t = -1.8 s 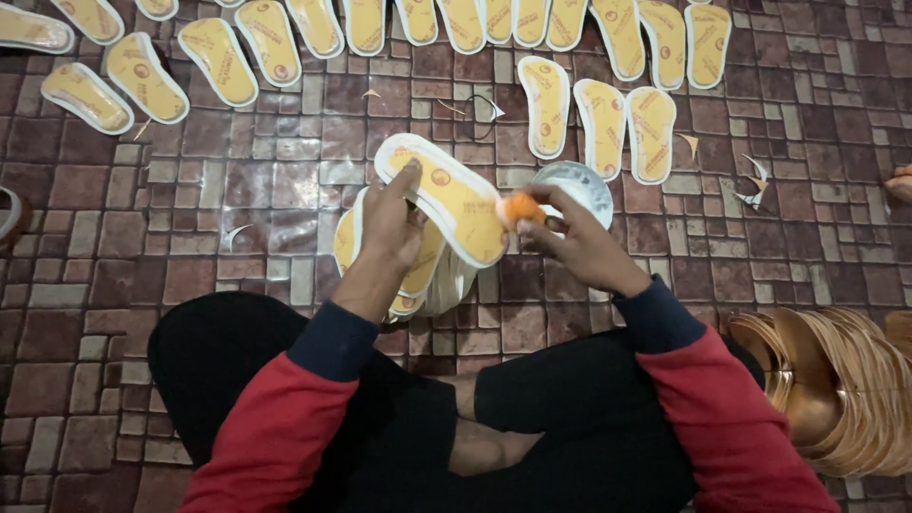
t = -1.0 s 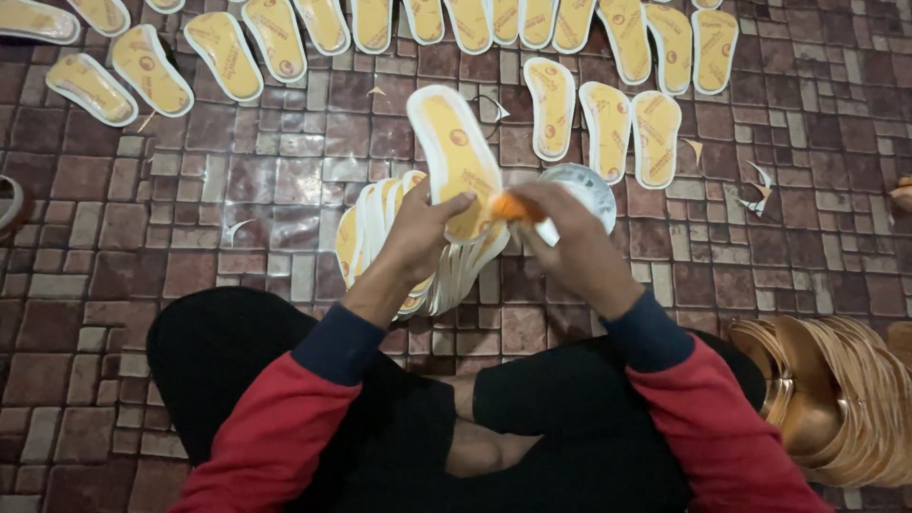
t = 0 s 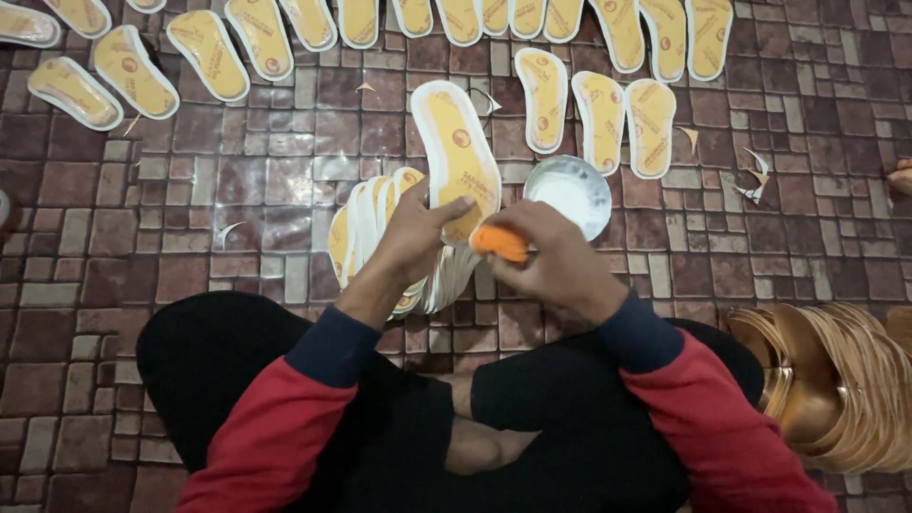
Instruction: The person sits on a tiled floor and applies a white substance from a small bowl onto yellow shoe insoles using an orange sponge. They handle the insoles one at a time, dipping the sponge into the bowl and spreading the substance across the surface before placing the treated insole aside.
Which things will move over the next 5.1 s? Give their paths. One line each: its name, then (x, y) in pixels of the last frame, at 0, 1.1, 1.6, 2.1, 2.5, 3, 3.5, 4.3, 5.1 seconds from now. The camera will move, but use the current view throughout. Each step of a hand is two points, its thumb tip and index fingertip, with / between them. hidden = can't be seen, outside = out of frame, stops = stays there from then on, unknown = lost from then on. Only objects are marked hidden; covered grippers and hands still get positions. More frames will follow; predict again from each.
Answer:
orange sponge: (499, 242) (614, 174) (516, 188) (523, 196) (519, 190) (516, 210) (496, 146) (498, 87) (572, 205)
yellow insole with white edge: (459, 160) (464, 240) (480, 250) (476, 240) (463, 227) (447, 216) (420, 112) (462, 78) (487, 107)
left hand: (475, 200)/(468, 172) (480, 209)/(476, 191) (498, 222)/(496, 196) (484, 202)/(480, 185) (468, 191)/(464, 166) (446, 178)/(432, 159) (431, 159)/(407, 150) (453, 191)/(422, 148) (424, 227)/(428, 195)
right hand: (492, 260)/(483, 226) (601, 193)/(610, 164) (525, 208)/(512, 172) (529, 212)/(513, 180) (515, 214)/(517, 174) (525, 221)/(510, 194) (461, 179)/(496, 132) (472, 107)/(503, 84) (571, 216)/(571, 193)

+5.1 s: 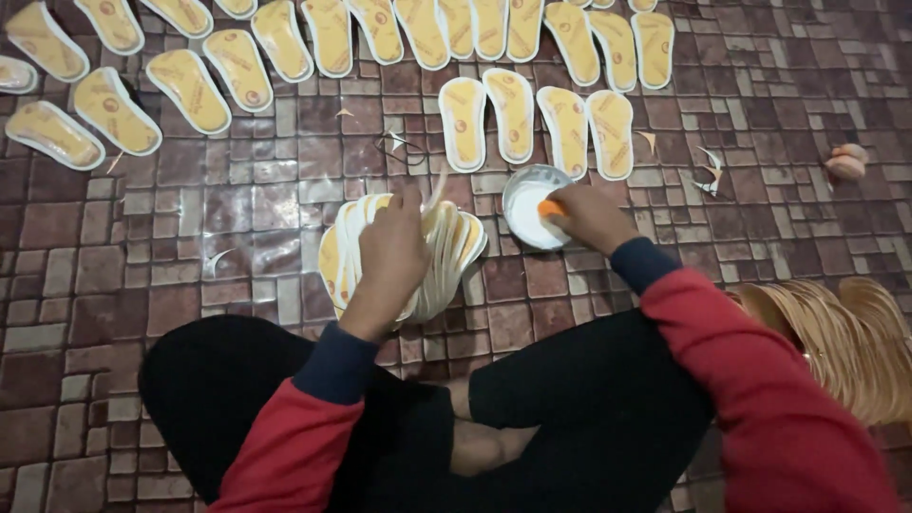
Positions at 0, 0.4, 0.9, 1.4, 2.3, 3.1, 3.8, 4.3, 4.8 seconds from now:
orange sponge: (550, 209) (587, 207) (511, 217) (486, 265) (515, 194) (494, 205) (501, 211) (493, 228) (490, 224)
yellow insole with white edge: (429, 225) (443, 209) (463, 205) (458, 198) (451, 214) (459, 238) (441, 195) (439, 177) (435, 178)
left hand: (413, 238)/(414, 208) (456, 204)/(433, 178) (461, 227)/(443, 189) (456, 221)/(435, 185) (453, 205)/(423, 163) (470, 208)/(456, 188) (465, 219)/(450, 203) (457, 204)/(450, 194) (459, 206)/(442, 189)
right hand: (550, 220)/(548, 198) (579, 216)/(583, 201) (499, 233)/(506, 193) (481, 283)/(475, 246) (503, 213)/(515, 177) (489, 224)/(488, 191) (499, 209)/(497, 188) (494, 246)/(482, 217) (486, 239)/(483, 200)

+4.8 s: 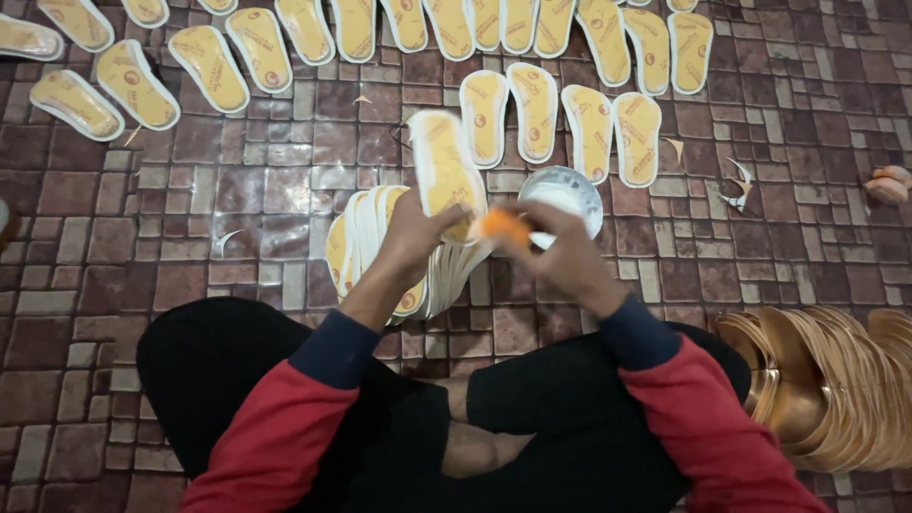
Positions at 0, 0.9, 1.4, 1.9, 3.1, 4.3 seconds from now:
orange sponge: (500, 227) (508, 187) (492, 237) (481, 230) (444, 97) (433, 116)
yellow insole with white edge: (447, 174) (470, 237) (446, 212) (448, 224) (434, 106) (429, 125)
left hand: (470, 205)/(454, 185) (489, 207)/(483, 201) (434, 177)/(427, 163) (442, 192)/(420, 172) (411, 220)/(387, 188) (431, 254)/(413, 197)
right hand: (494, 241)/(495, 201) (514, 206)/(504, 173) (490, 260)/(480, 223) (449, 272)/(478, 208) (430, 115)/(450, 86) (423, 132)/(440, 113)

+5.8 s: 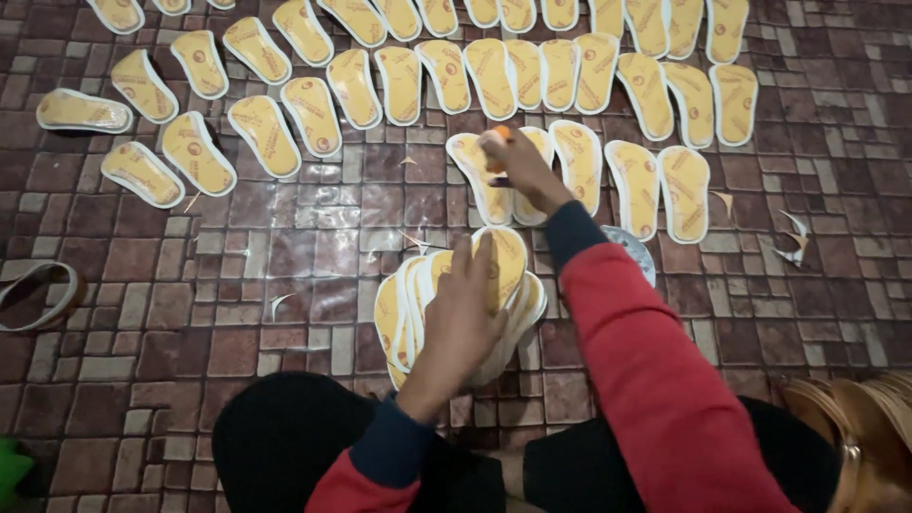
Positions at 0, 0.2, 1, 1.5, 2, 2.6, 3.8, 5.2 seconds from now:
orange sponge: (499, 145) (564, 177) (608, 268) (666, 269) (567, 286) (576, 293) (555, 280) (569, 282)
yellow insole with white edge: (493, 282) (501, 306) (516, 300) (506, 296) (521, 270) (527, 267) (543, 328) (500, 264)
left hand: (500, 316)/(485, 238) (523, 307)/(473, 219) (532, 304)/(449, 237) (496, 265)/(485, 258) (515, 276)/(507, 261) (522, 277)/(520, 265) (549, 299)/(545, 273) (523, 281)/(507, 247)
right hand: (480, 137)/(486, 139) (565, 153)/(546, 160) (608, 277)/(607, 254) (657, 283)/(667, 258) (553, 306)/(563, 266) (565, 313)/(574, 276) (553, 295)/(551, 261) (568, 289)/(568, 260)

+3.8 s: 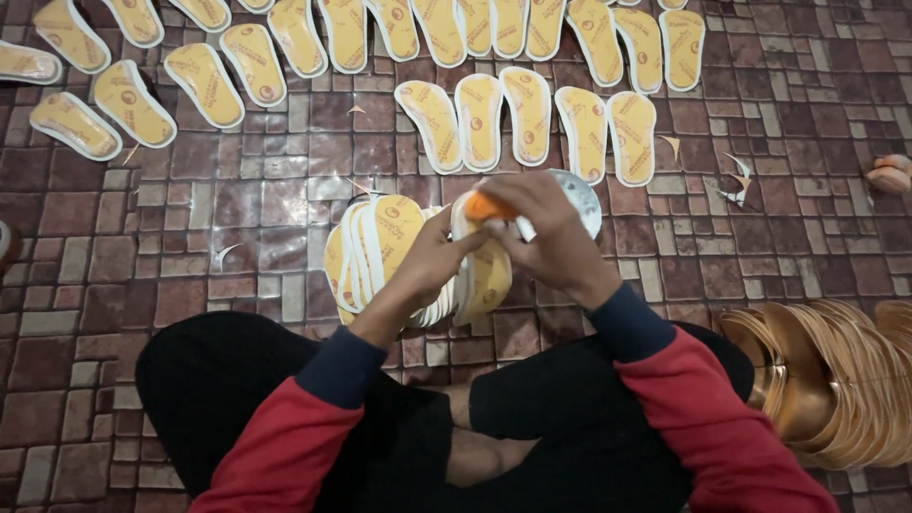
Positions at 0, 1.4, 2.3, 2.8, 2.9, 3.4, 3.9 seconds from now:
orange sponge: (487, 207) (506, 213) (490, 254) (481, 264) (495, 232) (557, 224) (612, 199)
yellow insole with white edge: (482, 259) (441, 200) (430, 184) (430, 188) (426, 186) (441, 220) (461, 245)
left hand: (489, 232)/(486, 208) (465, 217)/(451, 187) (451, 204)/(435, 180) (455, 210)/(437, 187) (461, 217)/(439, 184) (441, 198)/(428, 189) (475, 216)/(467, 200)
right hand: (487, 223)/(481, 186) (502, 217)/(506, 193) (486, 269)/(477, 240) (469, 280)/(465, 248) (491, 249)/(494, 216) (555, 231)/(553, 213) (606, 214)/(611, 196)

